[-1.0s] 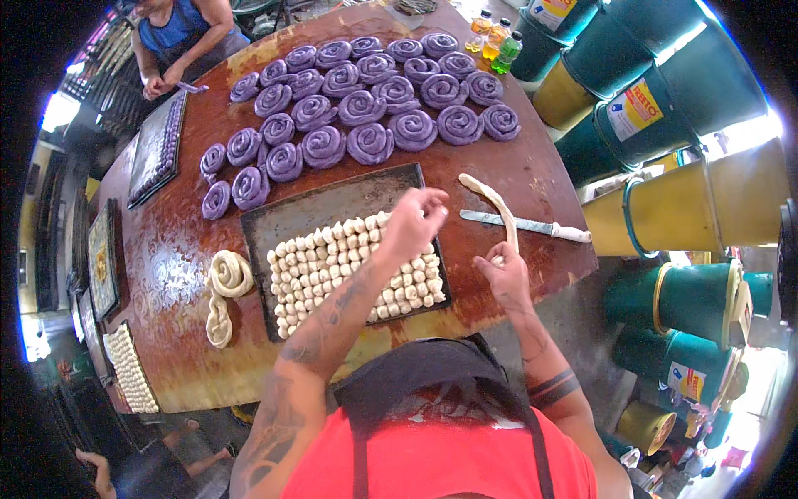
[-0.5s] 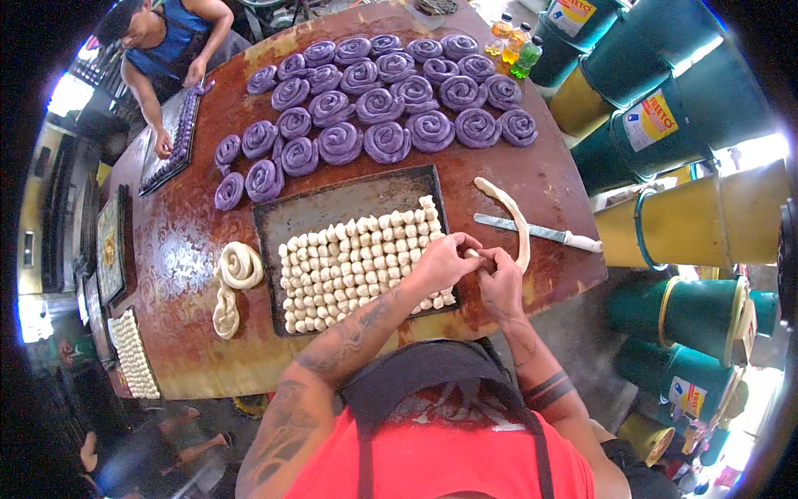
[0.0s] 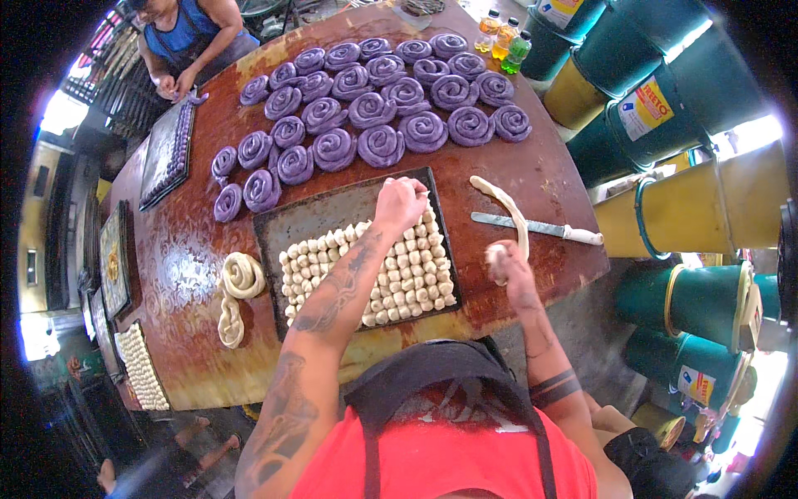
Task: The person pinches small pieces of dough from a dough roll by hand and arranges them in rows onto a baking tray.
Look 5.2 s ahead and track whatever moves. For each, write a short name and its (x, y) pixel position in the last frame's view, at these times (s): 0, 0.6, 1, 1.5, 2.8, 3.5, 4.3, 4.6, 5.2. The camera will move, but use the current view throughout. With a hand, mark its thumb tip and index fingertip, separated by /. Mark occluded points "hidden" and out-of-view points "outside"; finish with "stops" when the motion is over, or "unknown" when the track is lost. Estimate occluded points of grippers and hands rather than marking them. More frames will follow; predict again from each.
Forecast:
long white dough rope: (517, 217) (519, 219) (519, 220) (521, 221) (507, 214) (509, 211) (508, 211) (507, 212) (496, 259)
small white dough piece: hidden (478, 250) (408, 174) (427, 177) stops
small white dough piece: hidden hidden hidden hidden (517, 250) (392, 208) (421, 210) stops
small white dough piece: hidden hidden hidden hidden hidden hidden (485, 250) (438, 246) (404, 208)
left hand: (421, 194)/(419, 182) (480, 255)/(477, 247) (412, 179)/(408, 170) (489, 237)/(491, 227) (475, 235)/(478, 228) (395, 211)/(393, 206) (488, 260)/(486, 247) (435, 252)/(435, 247) (401, 208)/(391, 206)
right hand: (488, 260)/(490, 258) (485, 260)/(489, 250) (473, 281)/(474, 265) (490, 257)/(495, 261) (498, 251)/(502, 253) (461, 273)/(462, 261) (473, 260)/(473, 247) (473, 273)/(476, 263) (483, 200)/(483, 192)

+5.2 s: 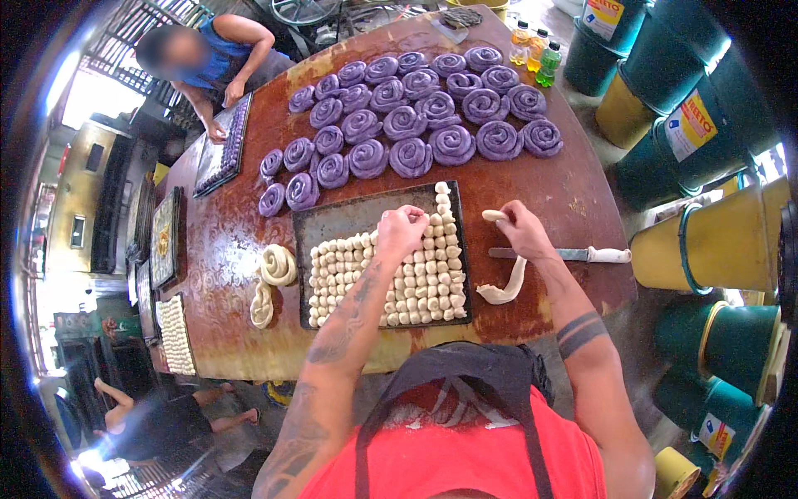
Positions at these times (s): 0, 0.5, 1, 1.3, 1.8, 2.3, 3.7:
long white dough rope: (516, 274) (595, 254) (553, 266) (552, 266) (550, 265) (547, 266) (542, 263)
small white dough piece: hidden hidden (500, 279) (471, 269) (410, 217) stops
small white dough piece: hidden hidden hidden hidden hidden (480, 266) (401, 224)
left hand: (425, 217)/(417, 214) (408, 226)/(408, 206) (499, 280)/(501, 269) (477, 271)/(476, 264) (410, 217)/(409, 213) (488, 273)/(489, 261) (465, 267)/(466, 260)
right hand: (506, 214)/(508, 206) (673, 236)/(661, 231) (486, 281)/(490, 276) (475, 279)/(480, 268) (486, 281)/(487, 270) (482, 272)/(484, 267) (478, 280)/(482, 269)

